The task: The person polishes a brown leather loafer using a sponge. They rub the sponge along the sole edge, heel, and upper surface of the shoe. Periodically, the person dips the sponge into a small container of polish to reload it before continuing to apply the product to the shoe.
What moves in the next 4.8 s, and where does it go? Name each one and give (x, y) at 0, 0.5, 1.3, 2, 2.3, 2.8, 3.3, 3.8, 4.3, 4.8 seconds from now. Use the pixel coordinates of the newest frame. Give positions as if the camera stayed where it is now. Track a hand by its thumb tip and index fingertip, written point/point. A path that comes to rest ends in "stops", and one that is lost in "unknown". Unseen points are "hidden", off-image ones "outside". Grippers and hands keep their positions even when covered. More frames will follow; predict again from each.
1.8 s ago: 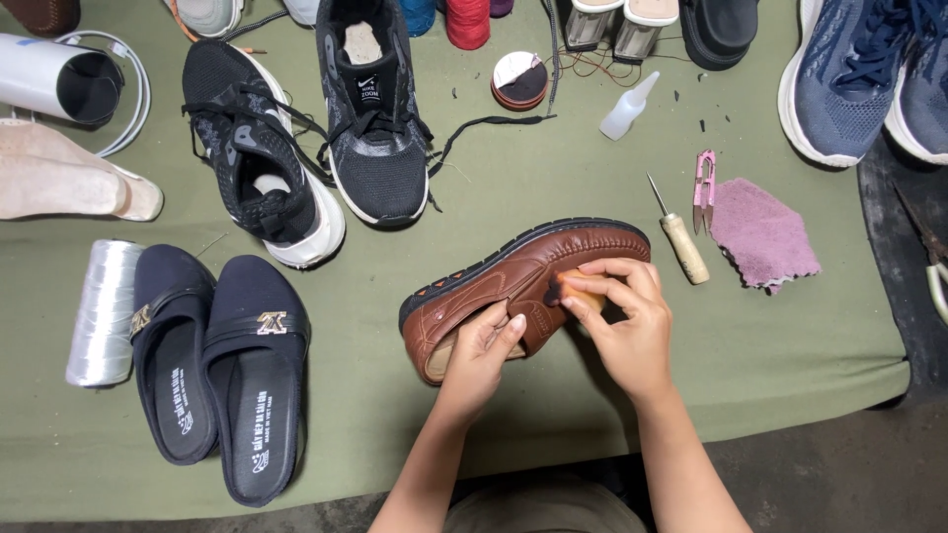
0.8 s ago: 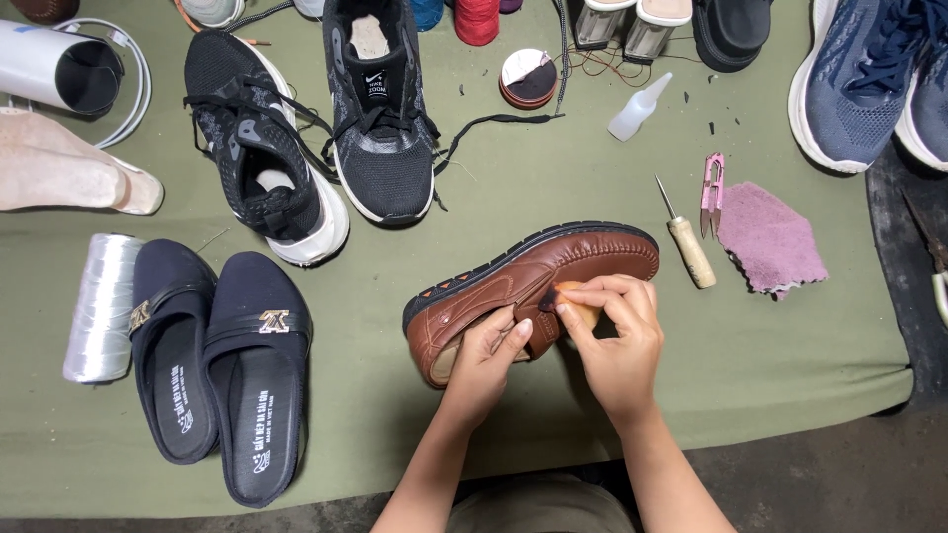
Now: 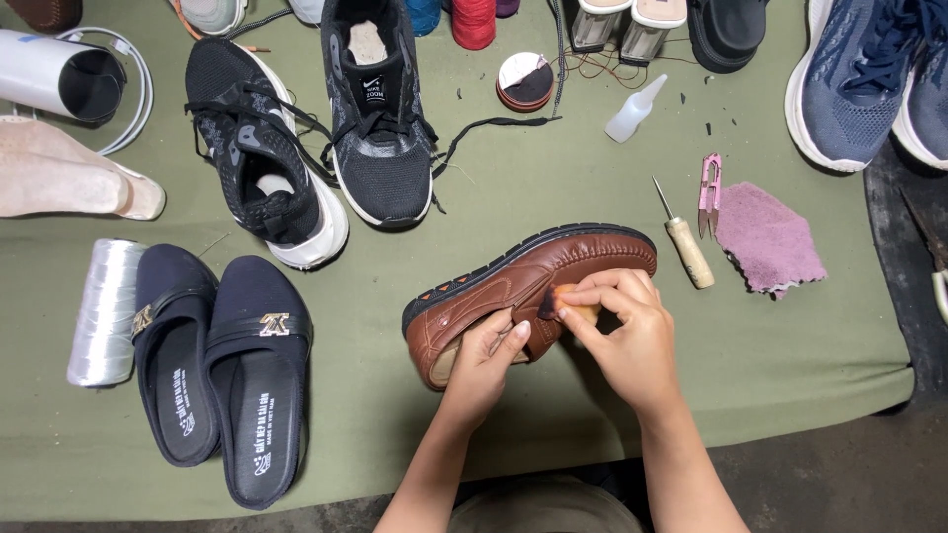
left hand: (517, 327)/(527, 304) (515, 331)/(523, 308) (515, 331)/(524, 308) (515, 331)/(524, 309) (521, 322)/(533, 297) (518, 319)/(531, 294) (519, 330)/(529, 308) (517, 332)/(528, 310) (513, 334)/(526, 314) (523, 322)/(511, 349)

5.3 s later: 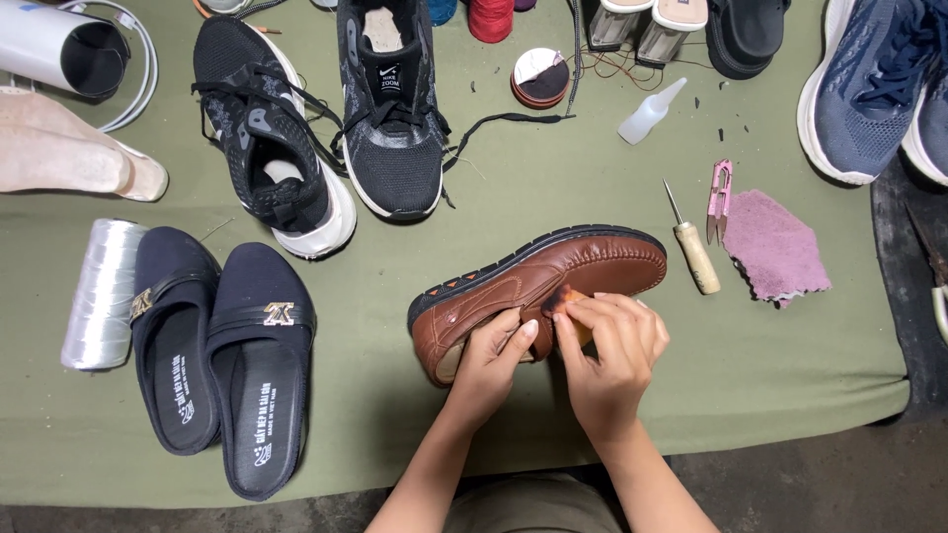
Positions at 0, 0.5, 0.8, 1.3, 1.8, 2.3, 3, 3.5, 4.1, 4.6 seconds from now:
orange polish-stained sponge: (570, 311) (574, 317) (577, 318) (584, 322) (587, 320) (586, 320) (578, 329) (576, 332) (592, 304) (611, 288)
left hand: (533, 324)/(512, 350) (521, 334)/(537, 321) (524, 335)/(539, 324) (533, 344)/(543, 327) (532, 347)/(540, 327) (526, 342)/(539, 326) (529, 344)/(544, 334) (537, 343)/(518, 366) (536, 346)/(523, 353) (534, 351)/(541, 327)

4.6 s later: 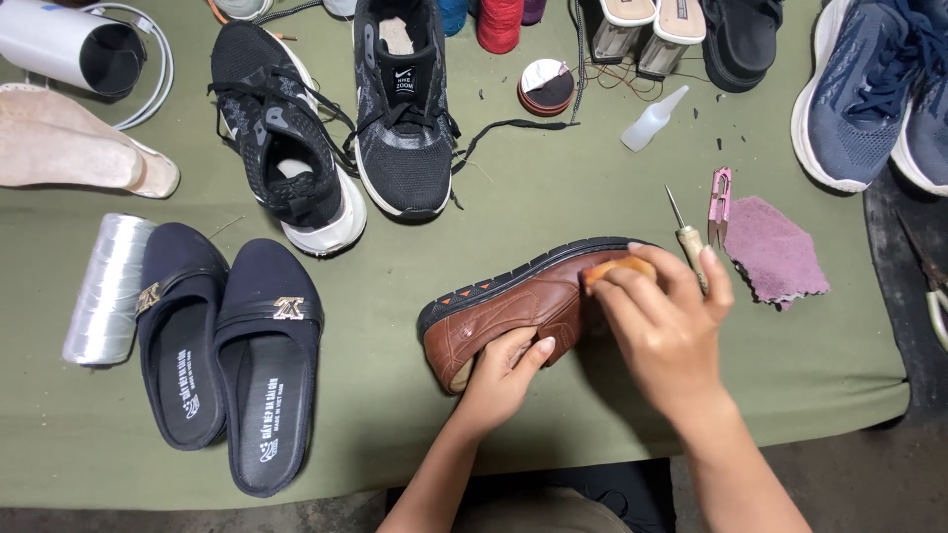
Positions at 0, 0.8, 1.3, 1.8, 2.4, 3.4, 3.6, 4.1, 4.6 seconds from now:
orange polish-stained sponge: (618, 275) (580, 301) (592, 294) (557, 313) (594, 282) (577, 292) (577, 289) (587, 302) (582, 312)
left hand: (537, 349)/(544, 325) (539, 341)/(546, 327) (544, 335)/(527, 358) (537, 337)/(550, 328) (564, 360)/(542, 311) (554, 348)/(550, 299) stops
right hand: (590, 288)/(591, 294) (561, 312)/(556, 314) (584, 302)/(577, 300) (558, 319)/(549, 320) (586, 287)/(583, 289) (568, 294)/(565, 294) (566, 296)/(566, 291) (577, 315)/(584, 287) (570, 320)/(584, 290)

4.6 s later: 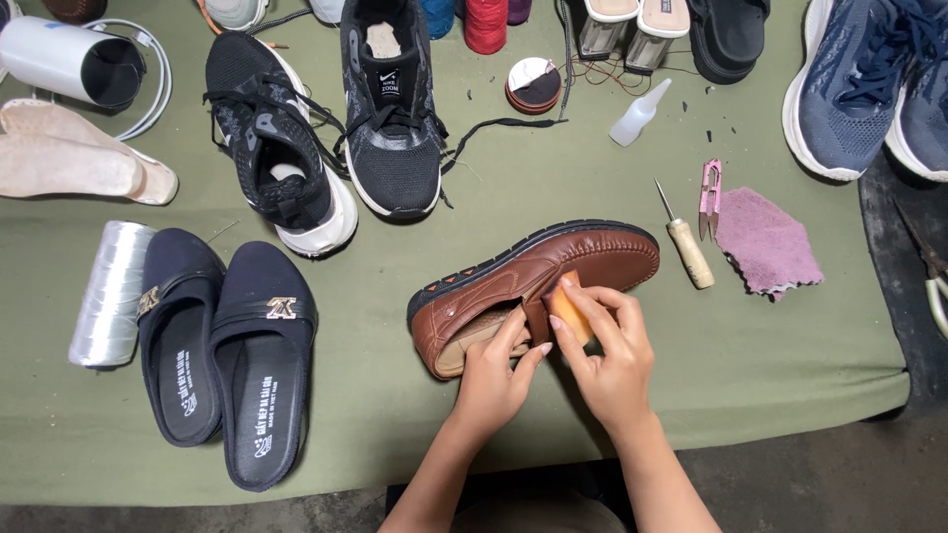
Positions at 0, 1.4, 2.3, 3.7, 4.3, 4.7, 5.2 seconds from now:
orange polish-stained sponge: (569, 308) (567, 305) (582, 112) (553, 73) (537, 84) (527, 74) (538, 55)
left hand: (546, 346)/(540, 296) (541, 347)/(537, 295) (544, 344)/(540, 310) (543, 342)/(537, 320) stops
right hand: (557, 316)/(570, 286) (556, 324)/(557, 297) (585, 124)/(578, 99) (547, 66)/(552, 59) (560, 67)/(545, 69) (530, 71)/(532, 71) (557, 63)/(539, 59)

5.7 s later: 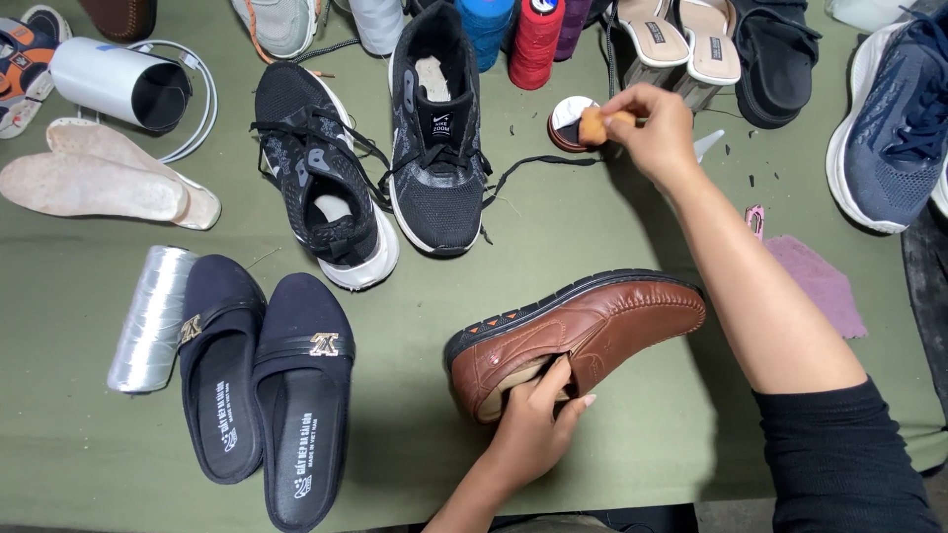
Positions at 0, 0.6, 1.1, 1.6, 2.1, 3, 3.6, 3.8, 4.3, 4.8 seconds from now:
brown leather loafer: (572, 338) (573, 339) (572, 342) (573, 339) (572, 341) (571, 338) (563, 328) (560, 312) stops
orange polish-stained sponge: (595, 126) (587, 124) (575, 103) (591, 116) (585, 128) (587, 129) (736, 292) (723, 312) (710, 330) (719, 337)
left hand: (586, 395)/(579, 379) (588, 397)/(577, 381) (588, 397)/(575, 382) (587, 395)/(576, 382) (586, 396)/(573, 389) (583, 400)/(583, 375) (584, 386)/(571, 332) (584, 370)/(551, 305) outside (446, 512)/(433, 493)
right hand: (607, 119)/(607, 110) (584, 121)/(599, 124) (587, 93)/(589, 100) (582, 117)/(584, 111) (586, 129)/(582, 122) (595, 128)/(583, 128) (775, 291)/(736, 276) (760, 315)/(732, 306) (744, 333)/(715, 309) (753, 338)/(728, 320)

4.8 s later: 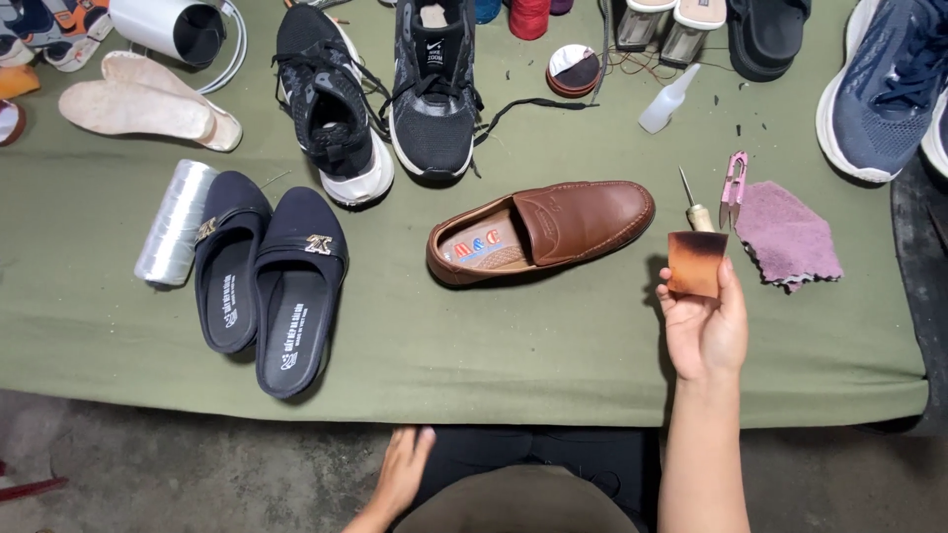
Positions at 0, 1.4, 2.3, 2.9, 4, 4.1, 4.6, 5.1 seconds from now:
brown leather loafer: (541, 232) (541, 232) (541, 232) (548, 238) (562, 267) stops
orange polish-stained sponge: (695, 264) (646, 256) (648, 272) (654, 257) (618, 286) (617, 287) (617, 282) (611, 288)
right hand: (725, 262)/(705, 249) (673, 252)/(651, 244) (674, 269)/(642, 245) (679, 268)/(669, 237) (606, 296)/(615, 276) (605, 297)/(614, 276) (603, 292)/(616, 269) (598, 297)/(609, 275)

